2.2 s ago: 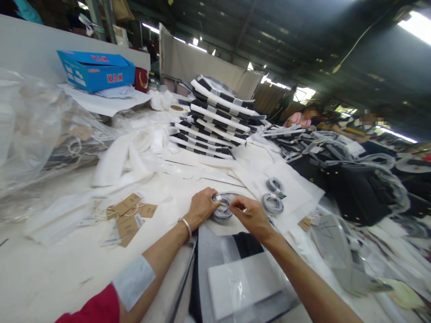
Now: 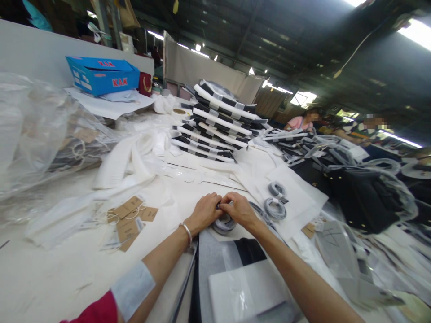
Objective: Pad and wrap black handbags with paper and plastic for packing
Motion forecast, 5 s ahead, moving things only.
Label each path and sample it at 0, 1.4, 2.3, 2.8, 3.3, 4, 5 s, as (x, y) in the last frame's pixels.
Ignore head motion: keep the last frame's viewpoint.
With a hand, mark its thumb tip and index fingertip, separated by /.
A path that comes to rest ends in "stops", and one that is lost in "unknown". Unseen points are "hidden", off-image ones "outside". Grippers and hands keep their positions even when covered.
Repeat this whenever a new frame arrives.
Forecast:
coiled strap in plastic: (224, 221) (224, 219) (225, 222) (227, 224) (232, 224) (228, 233) (225, 230)
left hand: (222, 209)/(221, 206) (221, 201)/(221, 203) (227, 206)/(224, 206) (228, 205)/(224, 207) (232, 209)/(230, 206) (240, 242)/(232, 230) (237, 235)/(227, 226)
right hand: (224, 204)/(224, 205) (223, 212)/(220, 208) (228, 210)/(225, 214) (228, 208)/(232, 205) (301, 222)/(298, 218) (400, 290)/(399, 293) (377, 265)/(387, 279)

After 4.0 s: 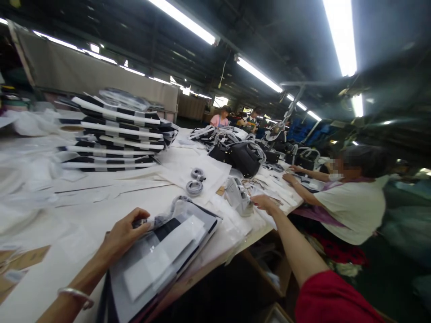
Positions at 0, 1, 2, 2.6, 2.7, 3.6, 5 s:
coiled strap in plastic: (140, 223) (140, 222) (142, 224) (145, 230) (144, 230) (137, 232) (132, 222)
strip of clear tape: hidden hidden (254, 211) (142, 222) (147, 217) (141, 219) hidden
left hand: (151, 222)/(148, 219) (151, 220)/(146, 220) (150, 218)/(146, 217) (145, 221)/(145, 217) (145, 221)/(145, 217) (138, 220)/(138, 217) (100, 250)/(96, 242)
right hand: (251, 197)/(252, 200) (246, 192)/(249, 196) (251, 214)/(256, 218) (141, 221)/(145, 223) (143, 220)/(147, 221) (144, 217)/(152, 224) (198, 226)/(205, 233)

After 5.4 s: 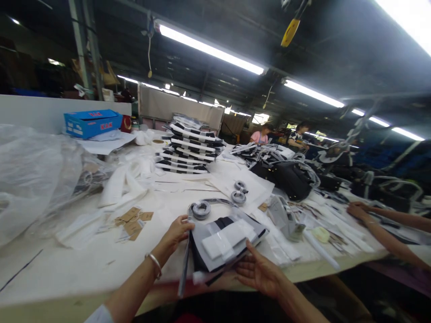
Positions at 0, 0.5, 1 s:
wrapped black handbag with foam padding: (225, 240) (223, 235) (247, 178)
coiled strap in plastic: (200, 210) (200, 213) (222, 166)
left hand: (193, 226)/(189, 217) (198, 231)/(193, 220) (208, 190)/(205, 188)
right hand: (246, 238)/(237, 255) (239, 232)/(235, 244) (260, 181)/(261, 186)

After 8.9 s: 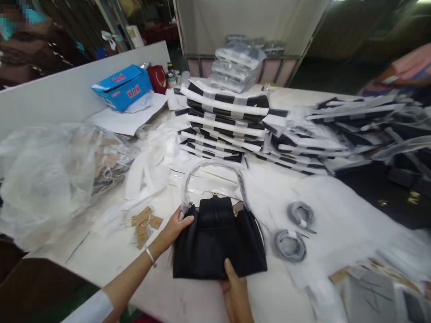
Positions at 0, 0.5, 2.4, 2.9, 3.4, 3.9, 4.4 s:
black handbag with gold clasp: (219, 240) (219, 229) (205, 251) (206, 254) (205, 246) (216, 229) (214, 226)
left hand: (194, 215)/(192, 203) (192, 203)/(189, 205) (193, 220)/(200, 208) (210, 212)/(217, 217) (182, 186)/(185, 190) (212, 200)/(218, 185) (188, 246)/(207, 238)
right hand: (228, 259)/(229, 245) (224, 251)/(219, 253) (241, 298)/(244, 284) (209, 280)/(218, 266) (223, 297)/(221, 274) (219, 261)/(220, 254) (225, 265)/(218, 243)

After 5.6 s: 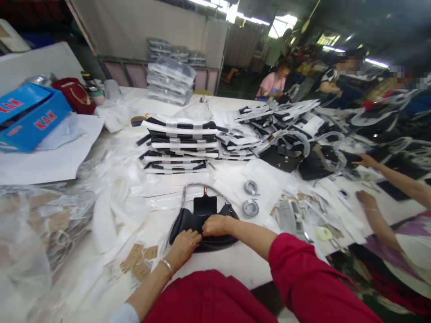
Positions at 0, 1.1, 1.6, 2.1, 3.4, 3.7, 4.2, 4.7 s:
black handbag with gold clasp: (204, 224) (205, 226) (206, 226) (203, 239) (213, 234) (213, 234) (206, 228) (208, 233)
larger coiled strap in plastic: (251, 208) (254, 210) (257, 242) stops
small white paper sheet: (259, 184) (268, 183) (264, 185) (204, 204) (202, 209) (206, 213) (203, 203) (205, 222)
large white paper sheet: (265, 188) (273, 186) (267, 188) (216, 212) hidden (257, 187) stops
left hand: (198, 244)/(199, 243) (196, 239)/(200, 236) (199, 240)/(202, 235) (201, 225)/(203, 227) (195, 218)/(196, 224) (197, 220)/(198, 226) (208, 247)/(206, 238) (205, 247)/(205, 241)
right hand: (209, 234)/(210, 239) (251, 192)/(254, 196) (257, 194)/(256, 194) (211, 239)/(210, 230) unknown

